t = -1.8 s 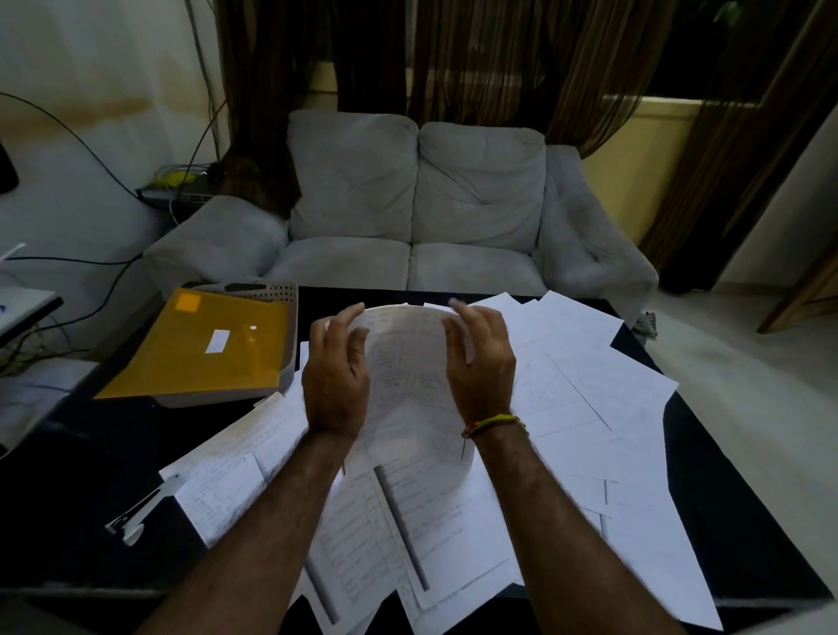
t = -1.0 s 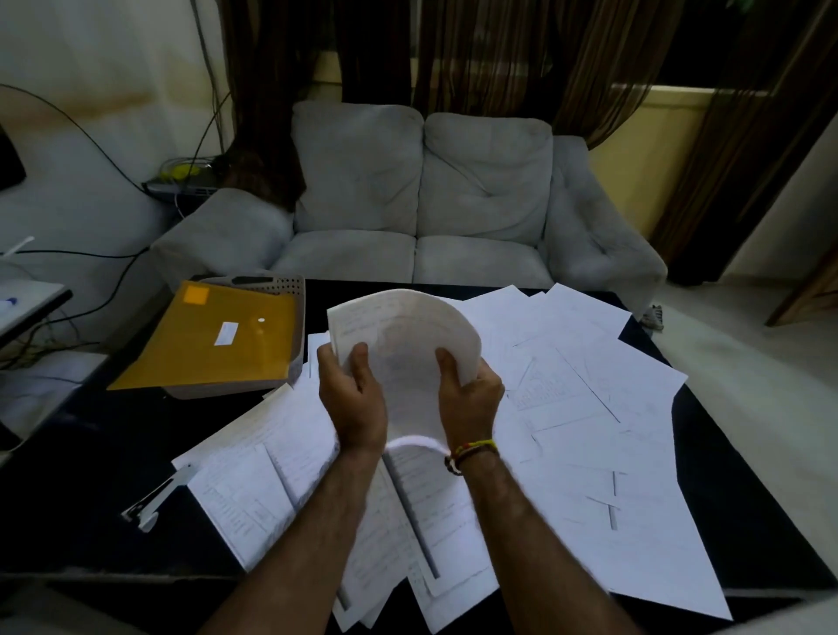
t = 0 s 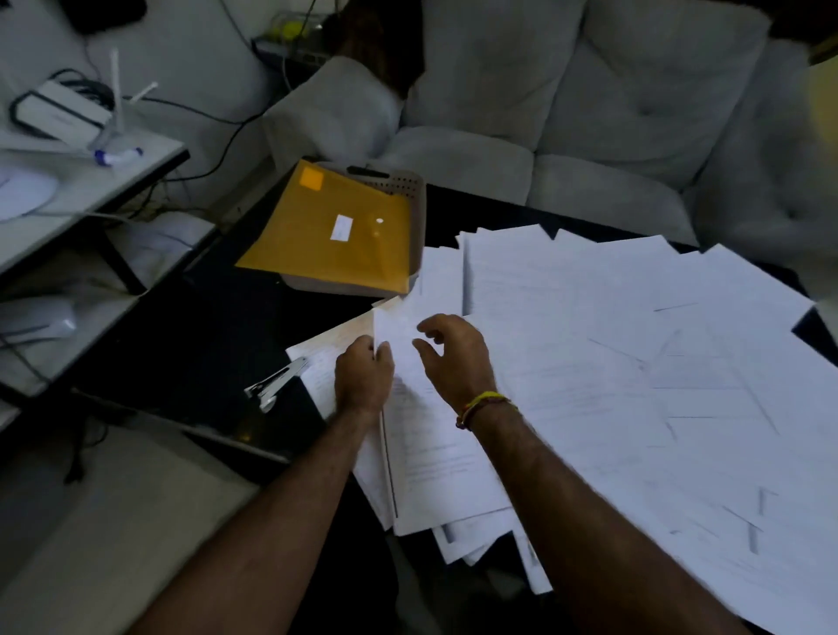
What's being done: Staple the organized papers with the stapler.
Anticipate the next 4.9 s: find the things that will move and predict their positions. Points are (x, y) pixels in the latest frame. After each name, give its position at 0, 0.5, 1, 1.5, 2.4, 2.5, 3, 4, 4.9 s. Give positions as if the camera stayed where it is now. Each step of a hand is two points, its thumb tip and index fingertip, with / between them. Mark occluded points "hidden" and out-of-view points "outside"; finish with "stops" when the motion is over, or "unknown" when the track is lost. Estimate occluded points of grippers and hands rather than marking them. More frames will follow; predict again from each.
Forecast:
stapled set of handwritten papers: (439, 426) (442, 430) (446, 434) (469, 442) (471, 437) (470, 437) (470, 439) (476, 435) (374, 363)
small silver stapler: (276, 382) (275, 384) (364, 307) (431, 323) (430, 327) (430, 328) (425, 327) (523, 346) (541, 372)
right hand: (410, 342)/(413, 330) (297, 391)/(274, 370) (374, 327)/(374, 298) (421, 338)/(436, 310) (428, 351)/(429, 322) (434, 354)/(430, 323) (425, 348)/(431, 327) (508, 350)/(536, 349) (448, 334)/(469, 334)

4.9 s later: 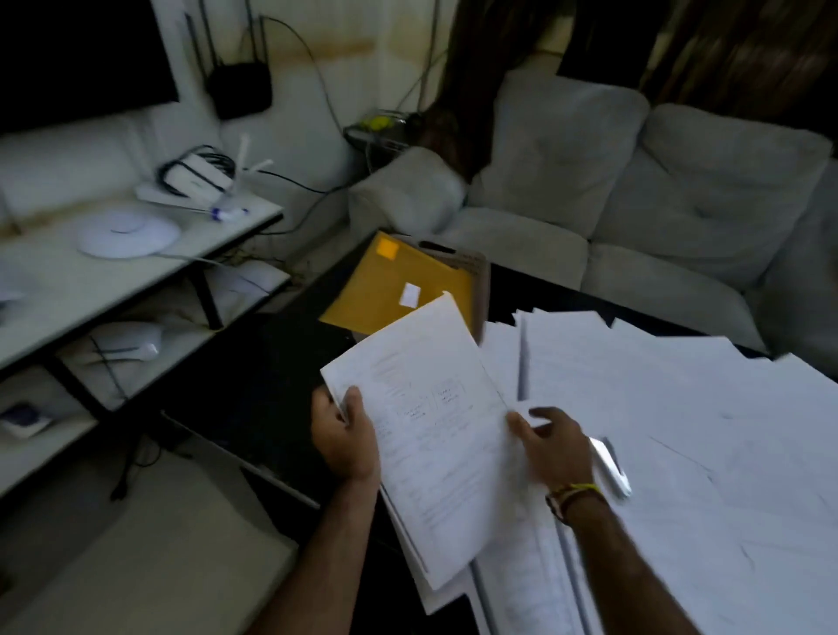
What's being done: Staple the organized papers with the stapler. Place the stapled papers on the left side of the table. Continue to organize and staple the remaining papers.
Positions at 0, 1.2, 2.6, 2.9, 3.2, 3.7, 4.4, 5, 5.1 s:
stapled set of handwritten papers: (429, 432) (298, 398) stops
small silver stapler: (610, 466) (610, 466) (449, 448) stops
gathered bunch of loose papers: hidden hidden (719, 529) (719, 529) (801, 585) (789, 498) outside outside outside
handwritten white sheet: hidden hidden hidden hidden hidden (670, 473) (804, 360) (787, 516) (693, 511)
left hand: (351, 390)/(345, 388) (359, 409)/(350, 389) unknown
right hand: (509, 415)/(528, 418) (470, 429)/(473, 407) (460, 461)/(471, 444) (626, 460)/(638, 461) (684, 481)/(695, 482) (685, 442)/(738, 463) outside outside (813, 395)/(806, 404)

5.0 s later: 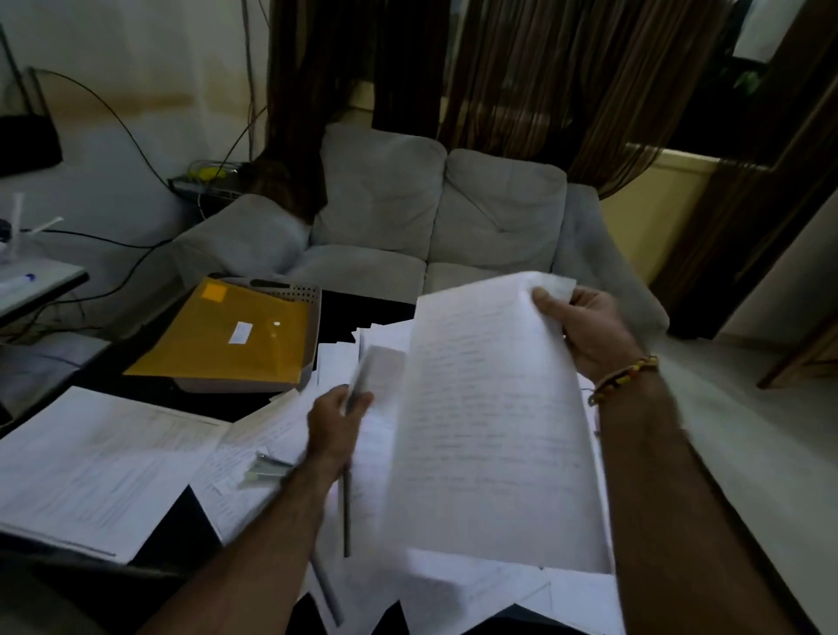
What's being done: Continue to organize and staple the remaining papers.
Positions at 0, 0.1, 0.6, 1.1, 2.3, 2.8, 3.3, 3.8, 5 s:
gathered bunch of loose papers: (373, 445) (352, 471) (442, 469) (468, 409) (601, 444) (585, 463) (529, 479) (464, 539) (342, 389)
handwritten white sheet: (498, 419) (459, 441) (430, 481) hidden hidden hidden hidden hidden hidden
white sheet with a table: hidden hidden hidden hidden (557, 440) (584, 415) (586, 373) (444, 451) (385, 506)
left hand: (370, 397)/(367, 407) (377, 417)/(367, 431) (378, 408)/(393, 429) (401, 399)/(383, 383) (462, 453)/(451, 445) (464, 454)/(452, 447) (427, 437)/(414, 432) (367, 435)/(368, 453) (360, 431)/(348, 439)
right hand: (535, 293)/(528, 298) (507, 333)/(506, 341) (473, 408)/(489, 401) (471, 391)/(487, 390) (580, 448)/(629, 458) (643, 432)/(645, 433) (662, 373)/(651, 373) (513, 475)/(522, 475) (351, 386)/(376, 373)

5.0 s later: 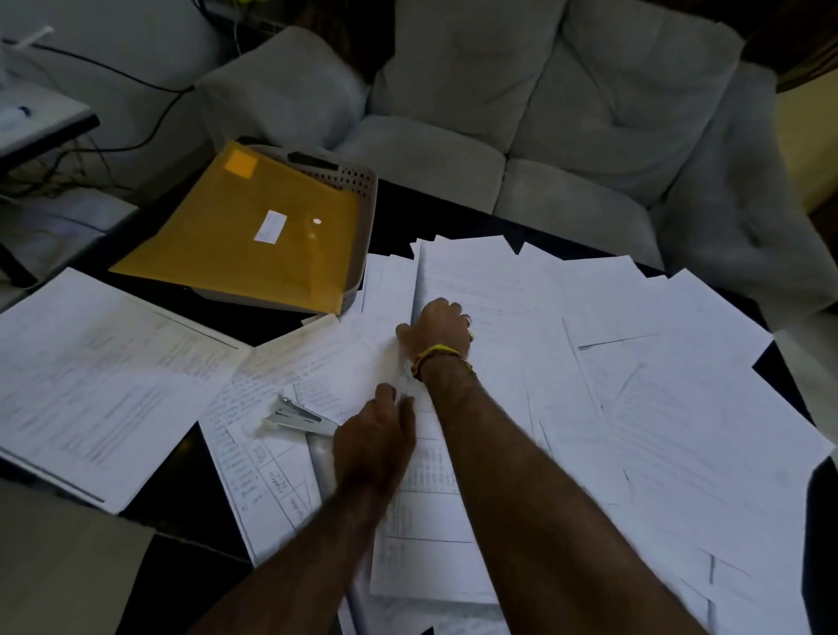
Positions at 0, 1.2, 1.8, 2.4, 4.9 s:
gathered bunch of loose papers: (432, 498) (467, 483) (468, 479) (551, 392) (569, 499)
white sheet with a table: (432, 498) (467, 483) hidden hidden hidden
handwritten sheet with dark margin: (469, 295) (472, 269) (474, 432) (533, 365) (561, 492)
left hand: (411, 395)/(394, 397) (412, 401)/(397, 401) (412, 417)/(401, 403) (495, 386)/(473, 352) (515, 453)/(501, 451)
right hand: (404, 325)/(438, 312) (514, 320)/(508, 299) (432, 456)/(460, 449) (612, 429)/(630, 434) (771, 532)/(771, 523)

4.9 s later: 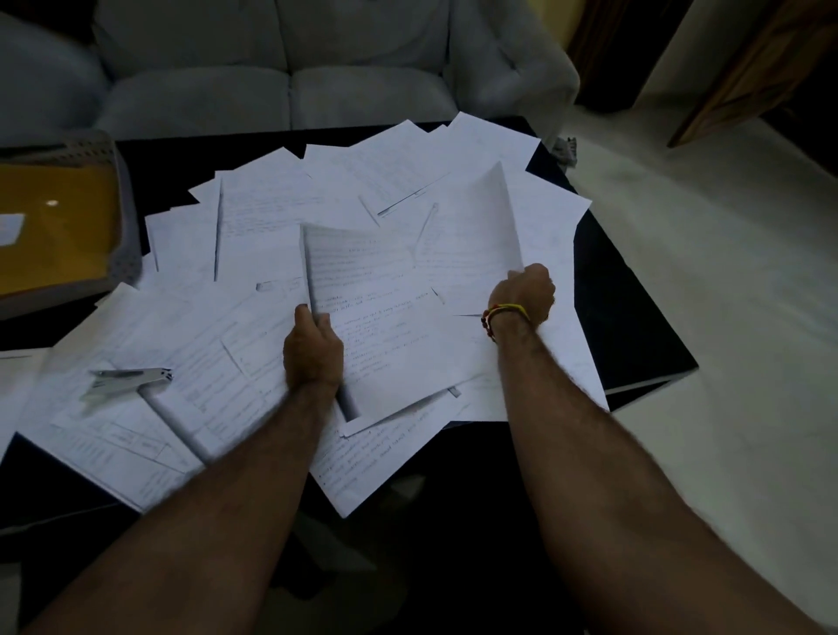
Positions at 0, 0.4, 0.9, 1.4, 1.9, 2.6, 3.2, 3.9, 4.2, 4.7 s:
gathered bunch of loose papers: (382, 327) (365, 321) (325, 393) (310, 344) (310, 345) (279, 389) (274, 402) (277, 352) (250, 390) (262, 315)
handwritten sheet with dark margin: (382, 327) (365, 321) hidden hidden hidden hidden hidden hidden hidden hidden
handwritten white sheet: (471, 246) (442, 117) (300, 305) (306, 330) (308, 340) hidden hidden hidden hidden hidden
handwritten white sheet: hidden hidden hidden (244, 209) (244, 209) (249, 215) (265, 225) (227, 180) (283, 301) (266, 315)
left hand: (320, 313)/(315, 320) (296, 311)/(289, 309) (226, 314)/(241, 332) (250, 345)/(239, 342) (241, 328)/(236, 340) (226, 320)/(223, 347) (234, 322)/(228, 339) (219, 313)/(222, 339) (209, 316)/(214, 343) (208, 304)/(201, 321)
right hand: (521, 274)/(523, 269) (528, 145)/(525, 145) (385, 334)/(385, 335) (382, 339)/(395, 328) (367, 327)/(393, 303) (193, 263)/(228, 245) (210, 274)/(234, 244) (239, 240)/(229, 217) (243, 358)/(247, 355) (269, 308)/(306, 284)

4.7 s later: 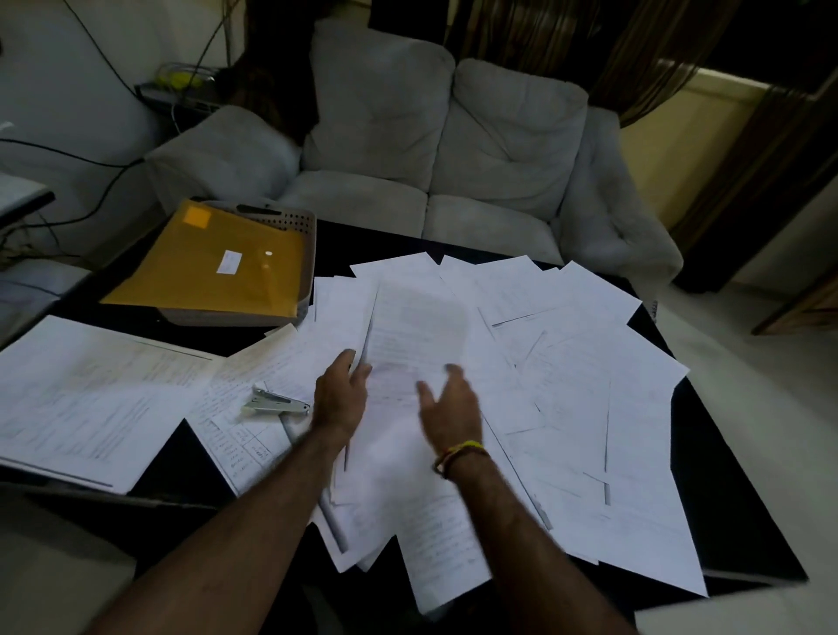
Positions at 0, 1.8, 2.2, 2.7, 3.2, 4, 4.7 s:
gathered bunch of loose papers: (406, 386) (486, 464) (487, 457) (432, 502) (438, 445) (438, 441) (434, 439)
handwritten white sheet: (406, 386) (484, 463) (486, 457) hidden hidden hidden hidden
handwritten white sheet: hidden (581, 395) (634, 341) (448, 409) (439, 432) stops
handwritten white sheet: hidden hidden hidden hidden hidden (502, 388) (529, 308)
left hand: (367, 364)/(359, 376) (443, 422)/(426, 410) (442, 420)/(428, 412) (399, 397)/(387, 408) (387, 419)/(377, 411) (384, 415)/(364, 378) (383, 416)/(362, 377)
right hand: (417, 383)/(446, 371) (613, 449)/(618, 445) (709, 365)/(703, 355) (525, 452)/(521, 448) (509, 459)/(519, 461) (529, 413)/(545, 417) (627, 340)/(612, 339)

